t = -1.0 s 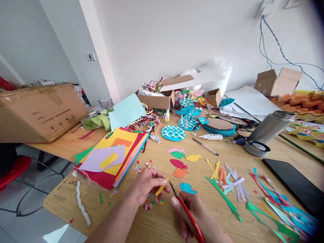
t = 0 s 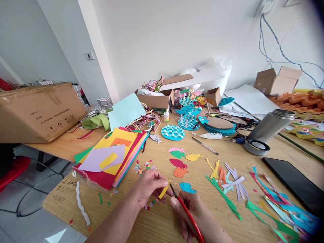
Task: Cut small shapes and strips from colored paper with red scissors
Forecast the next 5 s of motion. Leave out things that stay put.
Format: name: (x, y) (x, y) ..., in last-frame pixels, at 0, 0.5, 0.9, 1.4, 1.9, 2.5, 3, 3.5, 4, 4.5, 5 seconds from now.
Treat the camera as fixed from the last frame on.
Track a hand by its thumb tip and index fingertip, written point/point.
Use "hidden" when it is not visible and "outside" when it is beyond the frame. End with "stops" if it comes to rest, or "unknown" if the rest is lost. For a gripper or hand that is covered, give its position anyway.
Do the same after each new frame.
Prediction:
small yellow paper strip: (164, 191) (165, 192) (164, 192) (165, 192) (166, 193) (166, 193) (164, 186) (166, 181) (168, 182) stops

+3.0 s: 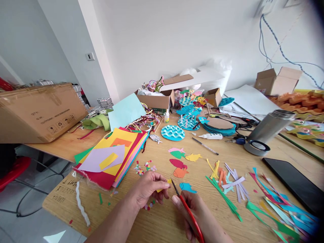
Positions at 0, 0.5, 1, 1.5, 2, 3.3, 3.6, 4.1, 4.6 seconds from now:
small yellow paper strip: (164, 186) (166, 181) (168, 182) (168, 183) (169, 183) (167, 180) (169, 183) (164, 190) (164, 191)
left hand: (171, 185)/(168, 187) (168, 181)/(164, 185) (169, 183)/(167, 188) (169, 184)/(167, 188) (169, 184)/(168, 188) (168, 180)/(164, 181) (170, 184)/(166, 184) (169, 184)/(167, 185) (170, 185)/(168, 187)

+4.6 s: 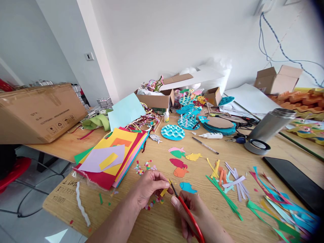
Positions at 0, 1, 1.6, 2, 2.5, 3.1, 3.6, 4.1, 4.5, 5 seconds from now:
red-handled scissors: (188, 211) (193, 204) (192, 202) (192, 203) (192, 205) (191, 206) (192, 206) (192, 204) stops
small yellow paper strip: (165, 191) (172, 186) (170, 179) (171, 183) (170, 187) (171, 187) (170, 186) (168, 184) (169, 174) (172, 177)
left hand: (171, 184)/(168, 186) (176, 180)/(173, 182) (173, 174)/(170, 178) (176, 177)/(172, 182) (175, 180)/(172, 183) (175, 180)/(172, 183) (175, 179)/(173, 183) (174, 181)/(171, 182) (170, 173)/(167, 176) (172, 177)/(170, 181)
right hand: (169, 194)/(177, 208) (173, 191)/(179, 202) (173, 189)/(181, 201) (175, 188)/(182, 201) (172, 193)/(183, 203) (172, 193)/(184, 203) (172, 195)/(186, 203) (172, 193)/(186, 203) (172, 193)/(185, 203) (172, 191)/(183, 204)

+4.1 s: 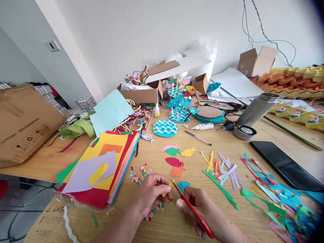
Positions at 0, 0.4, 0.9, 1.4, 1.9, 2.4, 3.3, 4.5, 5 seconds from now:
small yellow paper strip: (166, 192) (166, 180) (169, 183) (171, 184) (171, 185) (172, 184) (169, 186) (169, 191) (170, 193)
left hand: (173, 188)/(170, 189) (167, 180)/(165, 182) (170, 184)/(168, 188) (172, 185)/(170, 189) (172, 184)/(170, 188) (171, 184)/(171, 188) (170, 186)/(166, 188) (172, 187)/(169, 191) (173, 188)/(171, 192)

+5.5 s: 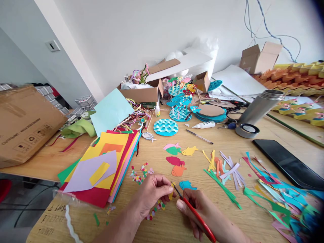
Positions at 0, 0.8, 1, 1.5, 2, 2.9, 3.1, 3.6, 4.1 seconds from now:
small yellow paper strip: (171, 193) (171, 194) (171, 194) (172, 187) (167, 179) (171, 185) stops
left hand: (175, 188)/(172, 191) (175, 188)/(172, 190) (175, 189)/(171, 189) (175, 189)/(171, 190) (170, 182)/(166, 183) (171, 186)/(169, 188) stops

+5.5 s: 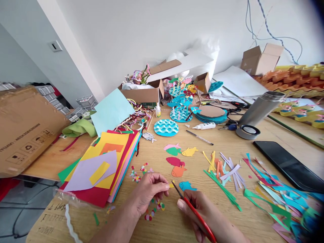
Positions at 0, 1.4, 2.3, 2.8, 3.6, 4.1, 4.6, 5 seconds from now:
left hand: (171, 185)/(168, 188) (174, 186)/(172, 193) (174, 187)/(171, 191) (173, 187)/(171, 191) (175, 187)/(172, 192) (175, 189)/(171, 190) (171, 183)/(167, 184) (172, 185)/(169, 188)

